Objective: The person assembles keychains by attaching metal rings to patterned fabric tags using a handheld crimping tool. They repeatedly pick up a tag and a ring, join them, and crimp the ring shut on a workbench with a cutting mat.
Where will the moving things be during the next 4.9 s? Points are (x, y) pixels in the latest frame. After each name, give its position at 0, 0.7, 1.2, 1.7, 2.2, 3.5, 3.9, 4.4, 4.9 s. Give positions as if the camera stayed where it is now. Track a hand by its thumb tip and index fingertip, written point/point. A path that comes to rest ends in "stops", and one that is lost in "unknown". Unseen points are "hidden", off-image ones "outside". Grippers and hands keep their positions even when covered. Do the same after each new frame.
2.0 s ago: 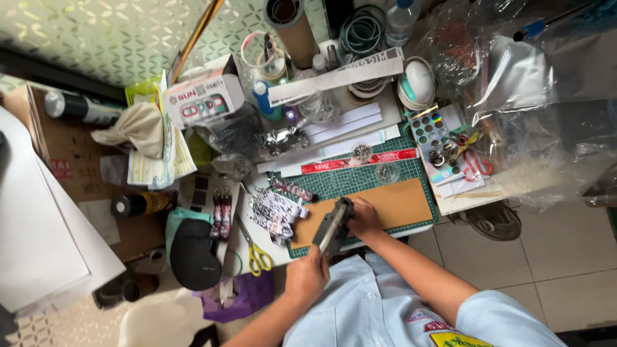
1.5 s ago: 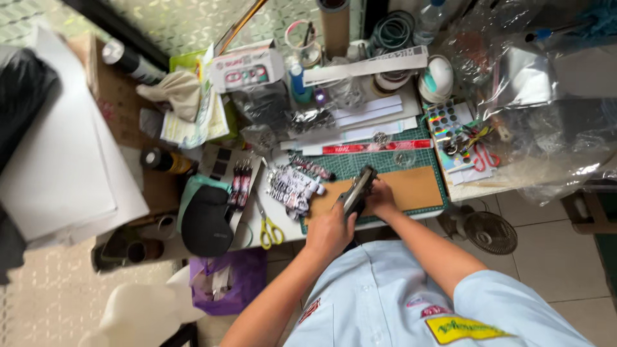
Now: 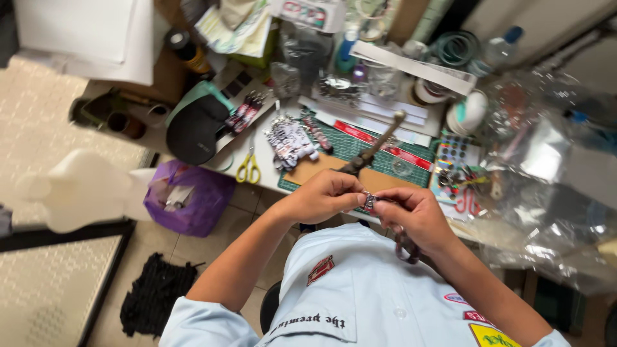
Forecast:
dark patterned keychain strap: (386, 217) (270, 168) (257, 135) (249, 116) (249, 116) (249, 116) hidden hidden hidden
dark patterned keychain strap: (316, 132) (316, 132) (316, 132) (316, 132) (316, 132) (308, 129) (318, 128) (463, 219) (501, 238)
left hand: (364, 199)/(367, 203) (243, 169)/(243, 164) (258, 105)/(265, 99) (225, 107)/(233, 93) (315, 195)/(317, 194) (327, 154)/(331, 152) (319, 136)/(315, 131) (425, 231)/(446, 218) (402, 159)/(399, 162)
right hand: (379, 207)/(373, 202) (303, 171)/(300, 172) (257, 152)/(257, 153) (252, 166)/(253, 176) (398, 199)/(392, 200) (400, 167)/(397, 169) (399, 182)/(397, 186) (491, 196)/(488, 193) (515, 223)/(500, 221)

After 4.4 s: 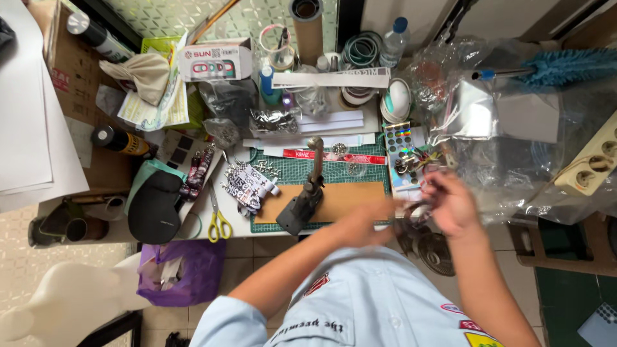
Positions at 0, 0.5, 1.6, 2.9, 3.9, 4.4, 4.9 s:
dark patterned keychain strap: (422, 204) (461, 210) (422, 187) (416, 181) (404, 183) (402, 185) (397, 196)
left hand: (389, 231)/(402, 212) (356, 164)/(355, 167) (385, 183)/(386, 176) (407, 188)/(407, 181) (404, 193)/(404, 185) (401, 192)/(402, 188) (394, 189)/(397, 186)
right hand: (439, 174)/(435, 173) (470, 191)/(457, 193) (443, 176)/(434, 169) (424, 175)/(415, 175) (409, 189)/(404, 180) (410, 190)/(404, 182) (405, 193)/(400, 183)

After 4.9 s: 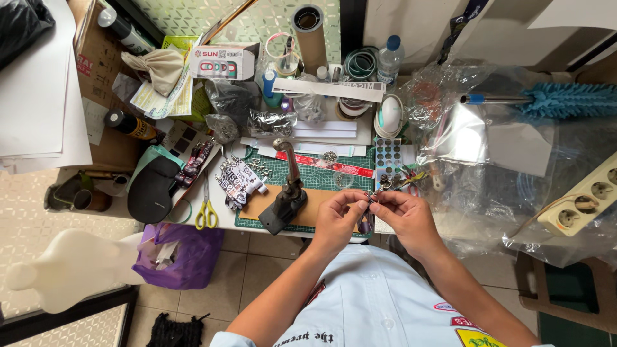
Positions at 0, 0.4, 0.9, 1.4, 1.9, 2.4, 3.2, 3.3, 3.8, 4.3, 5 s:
dark patterned keychain strap: (367, 211) (369, 202) (347, 201) (350, 225) (340, 197) (355, 202) (336, 200) (328, 198) (292, 193) (324, 211) (359, 249)
left hand: (363, 203)/(367, 201) (365, 205)/(360, 201) (361, 236)/(368, 231) (334, 228)/(338, 222) (280, 110)/(282, 106) (339, 164)/(336, 166) (339, 152)/(341, 149) (330, 136)/(333, 135) (284, 186)/(289, 182) (320, 216)/(326, 210) (342, 249)/(359, 243)
right hand: (375, 209)/(373, 199) (373, 211)/(373, 206) (380, 232)/(379, 225) (362, 226)/(354, 213) (364, 207)/(359, 198) (364, 222)/(355, 209) (347, 221)/(339, 212) (343, 213)/(339, 203) (302, 198)/(297, 191) (332, 223)/(325, 219) (367, 245)/(365, 244)

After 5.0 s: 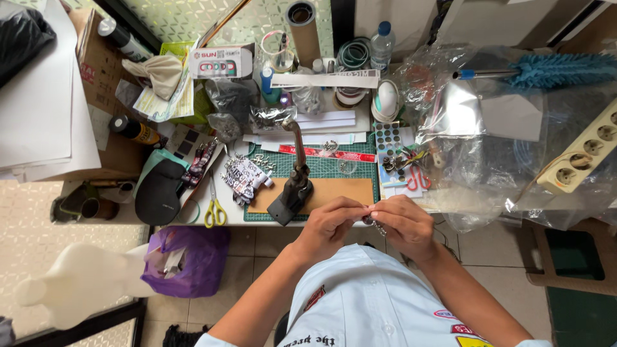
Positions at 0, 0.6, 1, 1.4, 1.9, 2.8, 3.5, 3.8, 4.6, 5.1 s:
dark patterned keychain strap: (370, 218) (346, 212) (332, 181) (321, 99) (315, 143) (308, 196) (307, 198) (306, 197) (305, 195) (279, 185)
left hand: (353, 221)/(370, 211) (344, 224)/(362, 196) (328, 192)/(330, 181) (311, 101)/(312, 93) (311, 172)/(314, 169) (300, 190)/(300, 185) (301, 190)/(300, 184) (286, 188)/(294, 169) (278, 191)/(275, 181) (282, 199)/(287, 174)
right hand: (377, 214)/(375, 211) (359, 226)/(354, 221) (350, 188)/(343, 172) (328, 105)/(329, 98) (307, 168)/(309, 165) (300, 188)/(303, 181) stops

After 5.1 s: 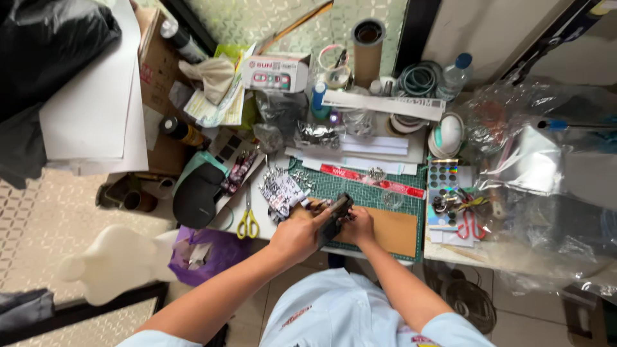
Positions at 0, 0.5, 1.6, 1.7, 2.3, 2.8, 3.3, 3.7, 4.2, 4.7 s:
dark patterned keychain strap: (318, 206) (320, 210) (326, 211) (324, 209) (367, 225) (423, 245) (406, 274) (390, 276) (293, 239) (236, 224)
left hand: (324, 231)/(334, 206) (311, 239)/(322, 215) (320, 242)/(311, 243) (320, 236)/(310, 238) (364, 183)/(361, 184) (417, 254)/(425, 227) (402, 248)/(416, 250) (384, 276)/(393, 269) (285, 251)/(286, 243) (225, 236)/(219, 231)
right hand: (337, 215)/(341, 209) (335, 219)/(344, 215) (343, 220)/(339, 206) (333, 225)/(339, 205) (354, 209)/(356, 204) (437, 241)/(434, 216) (428, 246)/(420, 247) (399, 256)/(394, 259) (303, 229)/(297, 227) (265, 221)/(254, 218)

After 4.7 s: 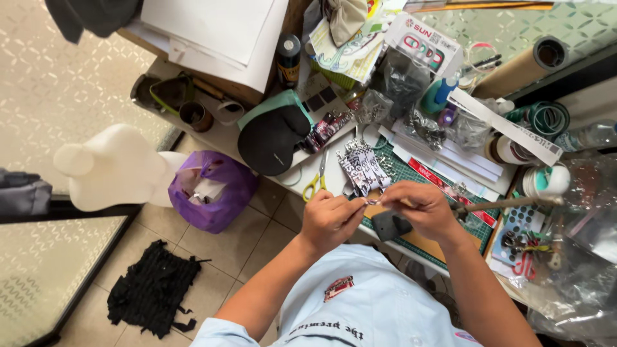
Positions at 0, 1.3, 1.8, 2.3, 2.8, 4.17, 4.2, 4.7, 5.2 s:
dark patterned keychain strap: (373, 200) (328, 133) stops
white checkered keychain strap: hidden hidden (378, 187) (403, 170) (487, 279) (528, 310) stops
left hand: (364, 210)/(364, 204) (316, 154)/(315, 152) (374, 179)/(382, 181) (404, 184)/(402, 176) (476, 300)/(487, 298) (449, 213)/(445, 214) (449, 213)/(445, 214) (451, 217)/(447, 218) (456, 208)/(448, 207)
right hand: (392, 205)/(386, 200) (383, 221)/(382, 216) (429, 302)/(428, 297) (437, 271)/(424, 266) (494, 262)/(491, 257) (530, 311)/(529, 295) stops

